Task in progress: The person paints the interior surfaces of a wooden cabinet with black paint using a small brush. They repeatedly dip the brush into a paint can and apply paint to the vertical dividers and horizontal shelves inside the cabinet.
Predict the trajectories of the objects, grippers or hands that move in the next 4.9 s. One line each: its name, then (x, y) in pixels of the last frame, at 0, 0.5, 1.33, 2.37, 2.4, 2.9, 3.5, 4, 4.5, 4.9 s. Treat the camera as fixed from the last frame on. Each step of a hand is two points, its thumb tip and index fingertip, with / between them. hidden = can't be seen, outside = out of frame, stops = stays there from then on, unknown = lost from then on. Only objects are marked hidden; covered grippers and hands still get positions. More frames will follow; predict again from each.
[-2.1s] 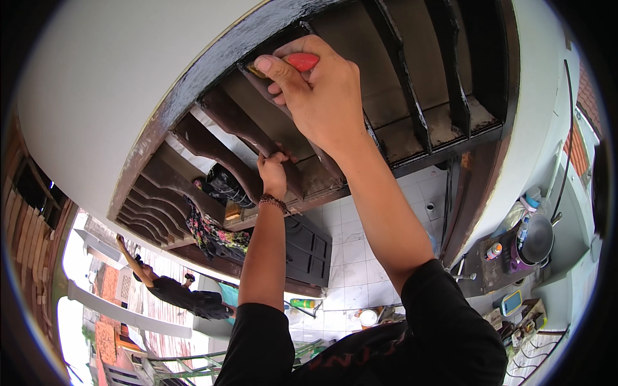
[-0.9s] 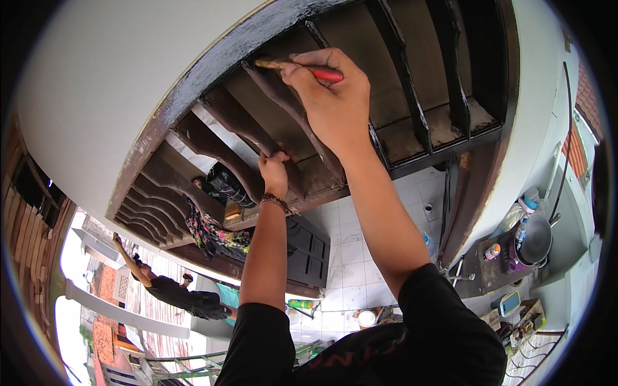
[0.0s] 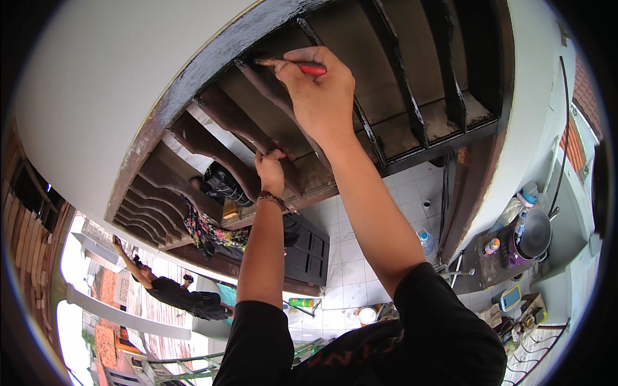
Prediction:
red-handled paintbrush: (288, 66) (331, 96) (300, 67) (295, 84) (290, 76) (313, 99) (311, 76) (307, 86) (295, 77) (298, 71)
right hand: (287, 67)/(291, 65) (342, 88)/(339, 90) (314, 65)/(311, 67) (300, 90)/(306, 77) (289, 84)/(295, 72) (324, 94)/(330, 94) (315, 62)/(325, 62) (324, 83)/(315, 87) (299, 68)/(306, 71) (299, 62)/(314, 65)

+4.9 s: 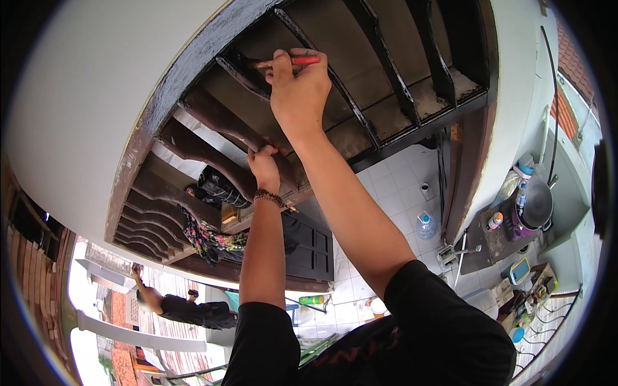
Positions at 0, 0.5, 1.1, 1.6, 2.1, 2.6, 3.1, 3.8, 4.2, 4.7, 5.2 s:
red-handled paintbrush: (281, 63) (283, 48) (282, 47) (267, 44) (319, 104) (298, 64) (314, 74) (303, 73) (298, 76) (291, 78) (328, 116)
right hand: (281, 53)/(296, 55) (275, 39)/(295, 38) (275, 34)/(288, 36) (257, 32)/(275, 35) (323, 91)/(330, 94) (298, 49)/(307, 50) (321, 66)/(328, 69) (310, 62)/(315, 75) (306, 64)/(313, 73) (281, 69)/(292, 65) (334, 102)/(338, 108)

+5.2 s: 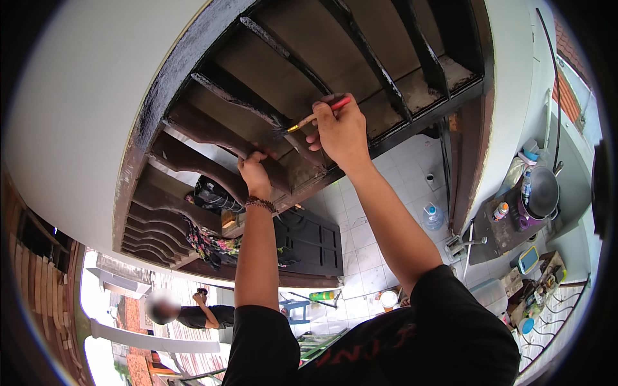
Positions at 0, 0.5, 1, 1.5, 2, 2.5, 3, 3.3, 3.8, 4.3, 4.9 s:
red-handled paintbrush: (312, 118) (283, 80) (304, 114) (300, 89) (292, 96) (316, 101) (293, 81) (294, 82) (267, 81) (276, 85) (304, 105)
right hand: (316, 103)/(322, 108) (284, 63)/(290, 67) (306, 117)/(310, 110) (310, 79)/(311, 81) (296, 84)/(302, 89) (312, 100)/(323, 97) (305, 69)/(297, 78) (304, 68)/(307, 77) (277, 69)/(273, 74) (286, 74)/(284, 79) (298, 107)/(305, 99)

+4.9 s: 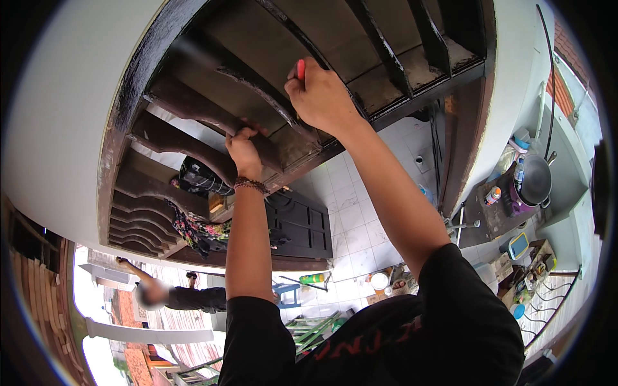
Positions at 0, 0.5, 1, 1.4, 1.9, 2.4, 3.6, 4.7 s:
red-handled paintbrush: (298, 77) (339, 123) (306, 61) (291, 74) (300, 81) (319, 101) (320, 97) (307, 85)
right hand: (292, 79)/(300, 71) (344, 111)/(349, 114) (309, 46)/(312, 52) (300, 64)/(301, 68) (295, 83)/(302, 79) (319, 98)/(323, 89) (316, 90)/(327, 86) (302, 87)/(311, 86)

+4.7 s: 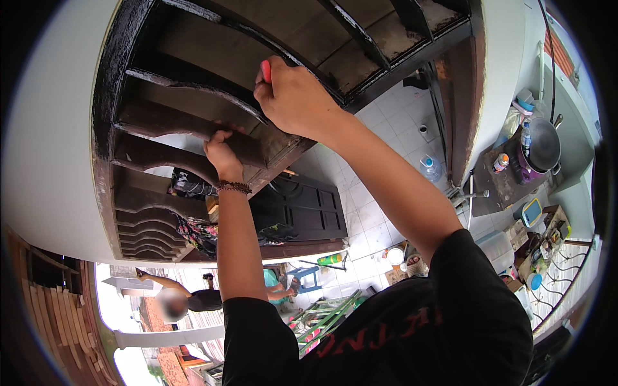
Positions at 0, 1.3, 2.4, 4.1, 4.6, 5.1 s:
red-handled paintbrush: (267, 79) (221, 67) (288, 92) (291, 83) (300, 90) (317, 93)
right hand: (261, 83)/(272, 78) (221, 53)/(234, 55) (279, 85)/(289, 78) (281, 88)/(285, 85) (297, 82)/(299, 86) (322, 86)/(326, 85)

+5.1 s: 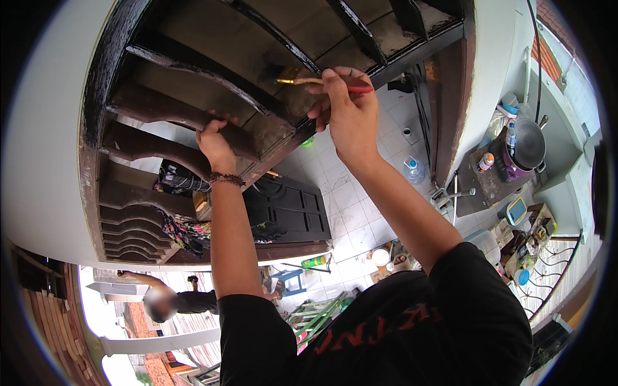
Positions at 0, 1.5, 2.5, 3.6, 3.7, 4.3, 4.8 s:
red-handled paintbrush: (319, 82) (305, 83) (309, 97) (324, 121) (325, 104) (327, 117) (296, 94)
right hand: (325, 74)/(327, 76) (297, 80)/(299, 78) (303, 86)/(304, 90) (322, 119)/(323, 117) (320, 110)/(325, 104) (326, 122)/(328, 111) (292, 95)/(294, 92)

